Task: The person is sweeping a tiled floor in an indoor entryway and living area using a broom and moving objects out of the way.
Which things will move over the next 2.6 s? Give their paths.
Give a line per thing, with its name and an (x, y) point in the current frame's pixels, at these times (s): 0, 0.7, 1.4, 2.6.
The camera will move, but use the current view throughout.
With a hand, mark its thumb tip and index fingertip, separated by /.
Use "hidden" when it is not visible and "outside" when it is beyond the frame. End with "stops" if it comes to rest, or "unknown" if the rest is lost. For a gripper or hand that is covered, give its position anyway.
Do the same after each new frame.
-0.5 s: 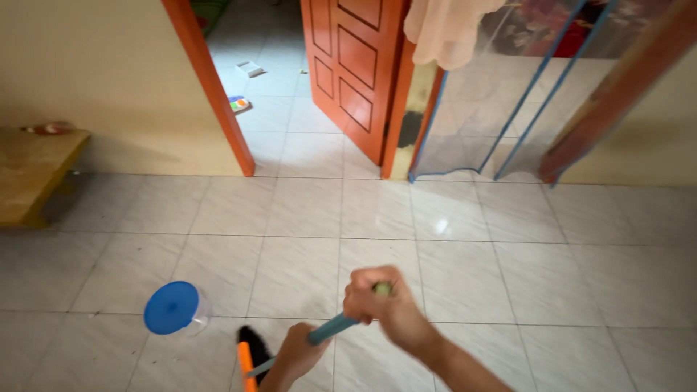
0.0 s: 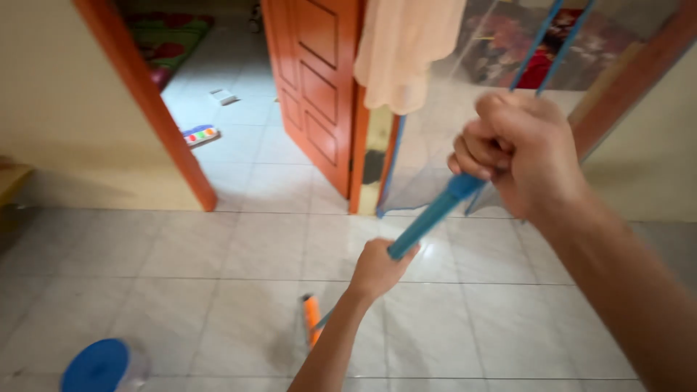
broom with blue handle and orange head: (397, 250) (270, 272) (296, 187) (302, 87)
left hand: (413, 250)/(394, 268) (294, 281)/(277, 299) (334, 199)/(324, 215) (325, 105)/(318, 120)
right hand: (472, 135)/(504, 149) (272, 210)/(293, 210) (285, 103)/(291, 108) (282, 22)/(293, 25)

